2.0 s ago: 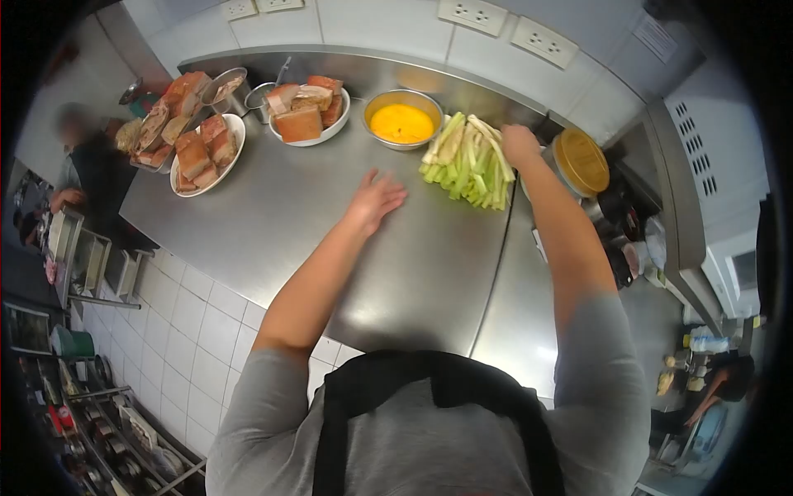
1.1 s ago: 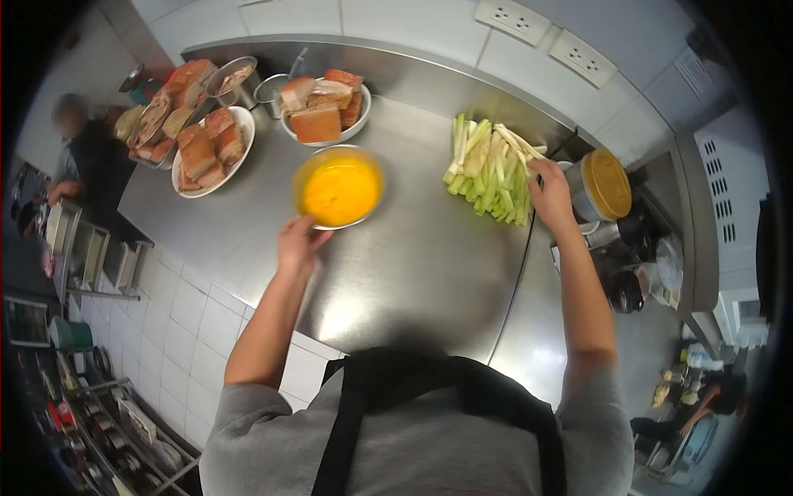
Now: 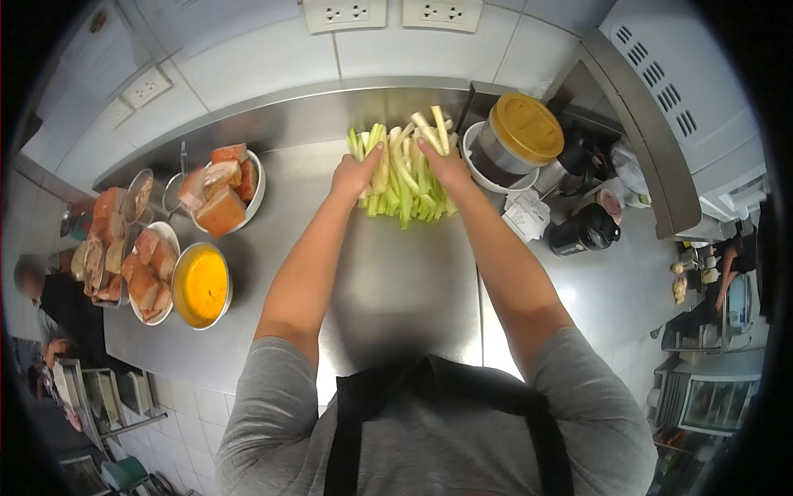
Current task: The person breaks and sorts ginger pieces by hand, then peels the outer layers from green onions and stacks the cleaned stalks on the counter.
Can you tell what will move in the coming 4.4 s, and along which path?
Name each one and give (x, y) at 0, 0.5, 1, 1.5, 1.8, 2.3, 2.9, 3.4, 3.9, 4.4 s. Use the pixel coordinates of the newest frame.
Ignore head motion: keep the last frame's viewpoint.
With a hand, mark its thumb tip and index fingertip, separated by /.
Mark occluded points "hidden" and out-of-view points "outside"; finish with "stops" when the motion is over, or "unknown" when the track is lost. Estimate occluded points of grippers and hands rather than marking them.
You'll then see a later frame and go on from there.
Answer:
bunch of green onions: (401, 174) (391, 196) (404, 315) (592, 356) (636, 352) (651, 282) (646, 267) (649, 259) (651, 267) (651, 267)
left hand: (380, 151)/(351, 163) (381, 168)/(380, 181) (386, 306)/(394, 291) (616, 355)/(606, 335) (660, 348)/(652, 340) (672, 272)/(664, 271) (667, 265)/(663, 233) (666, 297)/(673, 283) (649, 248)/(647, 237) (642, 236)/(640, 227)
right hand: (417, 149)/(456, 151) (405, 173)/(392, 183) (427, 315)/(407, 300) (637, 366)/(626, 346) (669, 358)/(660, 346) (680, 285)/(670, 279) (671, 266)/(662, 263) (719, 234)/(711, 219) (671, 304)/(669, 299) (675, 304)/(674, 297)

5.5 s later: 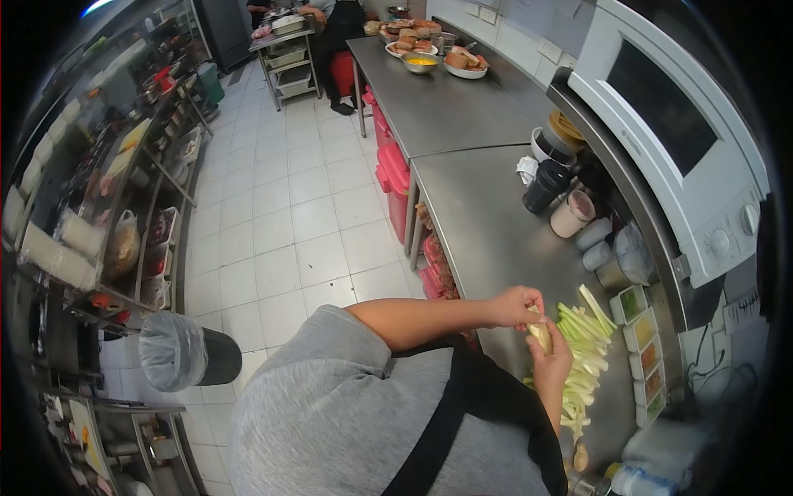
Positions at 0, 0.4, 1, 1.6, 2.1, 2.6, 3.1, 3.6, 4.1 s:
pair of green onion stalks: (539, 332) (558, 344) (562, 354) (579, 361) (571, 351) (573, 349) (581, 348) stops
left hand: (544, 321)/(540, 317) (556, 345)/(561, 338) (562, 354)/(570, 340) (577, 356)/(581, 350) (567, 333)/(566, 331) (577, 336)/(576, 335) (584, 340)/(586, 330) (586, 348)/(591, 335) (583, 327)/(583, 318)
right hand: (535, 336)/(547, 323) (559, 356)/(565, 345) (575, 359)/(574, 360) (609, 357)/(607, 358) (640, 384)/(639, 381) (573, 361)/(579, 355) (591, 352)/(595, 347) (590, 355)/(597, 347) (601, 354)/(602, 353)

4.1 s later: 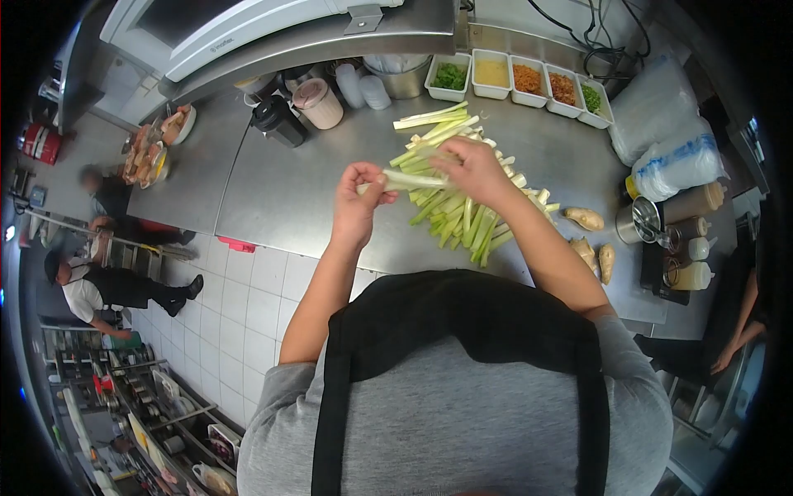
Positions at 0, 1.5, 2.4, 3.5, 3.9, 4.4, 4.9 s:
pair of green onion stalks: (409, 182) (399, 171) (415, 190) (439, 210) (441, 208) (443, 207) (387, 185)
green onion peels: (434, 154) (471, 185) (431, 217) (463, 260) (505, 217) (463, 218) (539, 156)
left hand: (384, 176)/(379, 169) (379, 174)/(369, 173) (390, 183)/(389, 190) (417, 207)/(419, 211) (404, 204)/(405, 210) (415, 207)/(414, 210) (351, 190)/(352, 189)
right hand: (434, 164)/(440, 159) (434, 165)/(435, 156) (428, 165)/(431, 169) (449, 199)/(449, 207) (500, 159)/(496, 173) (453, 187)/(457, 201) (543, 113)/(542, 128)

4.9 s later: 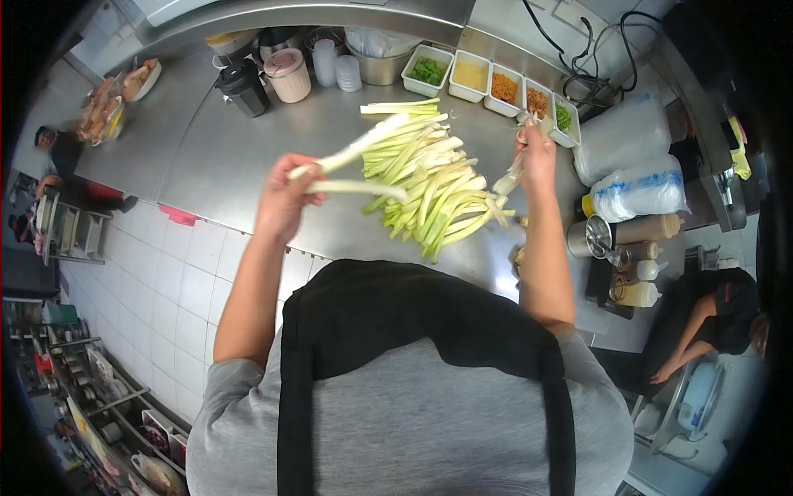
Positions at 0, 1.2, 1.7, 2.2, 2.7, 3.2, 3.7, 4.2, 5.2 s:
pair of green onion stalks: (351, 167) (262, 167) stops
green onion stalk: (403, 110) (410, 109) (405, 110) (450, 131) (423, 159) (428, 152) (396, 146) (412, 151) (416, 161)
green onion peels: (518, 161) (500, 159) (501, 161) (519, 166) stops
left hand: (314, 166)/(315, 166) (377, 119)/(381, 108) (381, 120)/(379, 116) (423, 145)/(431, 157) (426, 140)/(428, 135) (404, 162)/(401, 146) (368, 161)/(362, 153) (361, 159)/(356, 155) (382, 150)/(379, 149)
right hand: (521, 122)/(516, 136) (511, 152)/(514, 155) (503, 154)/(508, 156) (467, 127)/(462, 129) (436, 141)/(439, 147) (507, 130)/(503, 131) (550, 129)/(545, 131) (452, 153)/(444, 138) (468, 160)/(462, 153)

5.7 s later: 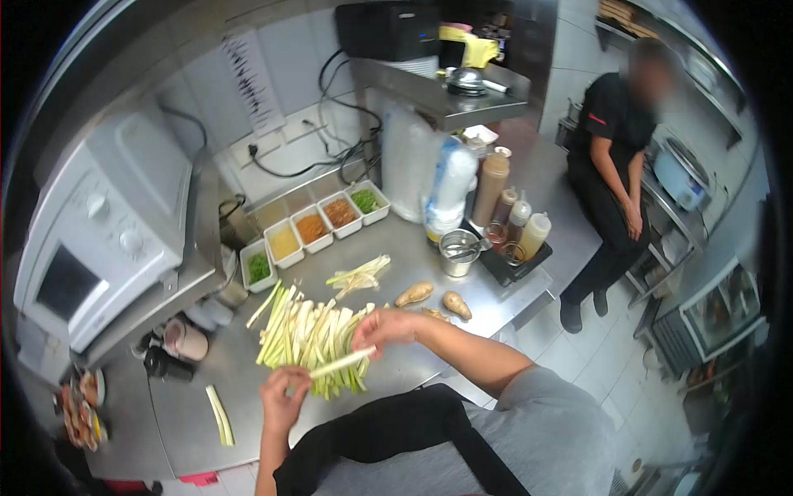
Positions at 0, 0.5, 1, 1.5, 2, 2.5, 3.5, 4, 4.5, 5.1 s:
green onion stalk: (339, 363) (206, 402) (216, 408) stops
thin green onion stalk: (263, 305) (263, 305) (260, 305) (235, 310) (282, 335) (310, 335) (331, 286) (324, 293) stops
left hand: (307, 382)/(303, 381) (205, 423)/(203, 424) (228, 423)/(212, 416) (225, 405)/(207, 398) (281, 371)/(282, 371) (307, 363)/(307, 363) (323, 316)/(316, 314) (318, 321)/(312, 317) stops
right hand: (359, 346)/(354, 349) (365, 283)/(359, 280) (286, 295)/(284, 298) (231, 313)/(228, 308) (287, 318)/(286, 321) (310, 301)/(311, 292) (339, 267)/(338, 269) (353, 266)/(360, 277) (351, 270)/(343, 268) (349, 273)/(343, 273)

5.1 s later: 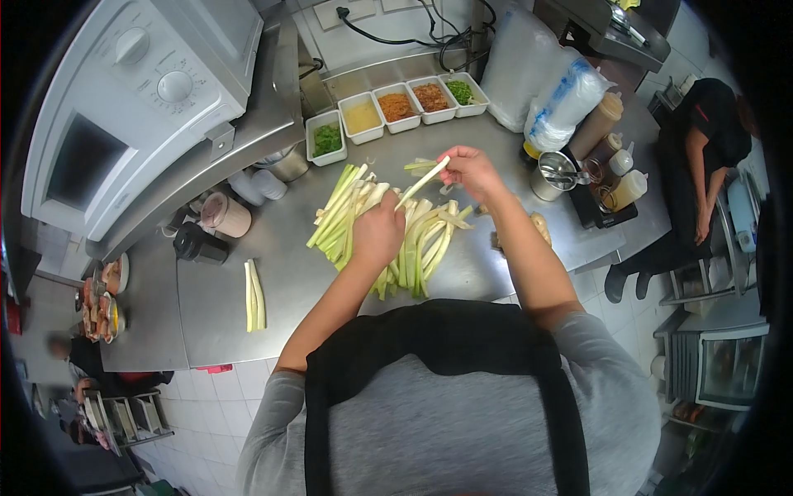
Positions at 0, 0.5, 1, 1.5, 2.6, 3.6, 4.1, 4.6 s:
thin green onion stalk: (423, 181) (421, 175) (428, 167) (446, 172) (241, 300) (243, 310) stops
long green onion stalk: hidden hidden hidden hidden hidden (359, 184) (387, 190) (456, 231)
left hand: (400, 210)/(392, 206) (408, 207)/(404, 212) (414, 196)/(413, 200) (429, 199)/(422, 196) (237, 316)/(233, 313) (336, 234)/(347, 236) (368, 243)/(373, 250) (441, 273)/(448, 281)
right hand: (446, 161)/(438, 160) (439, 156)/(435, 156) (444, 174)/(451, 176) (449, 153)/(445, 168) (450, 160)/(453, 166) (363, 205)/(362, 191) (424, 183)/(418, 186) (449, 195)/(446, 205)

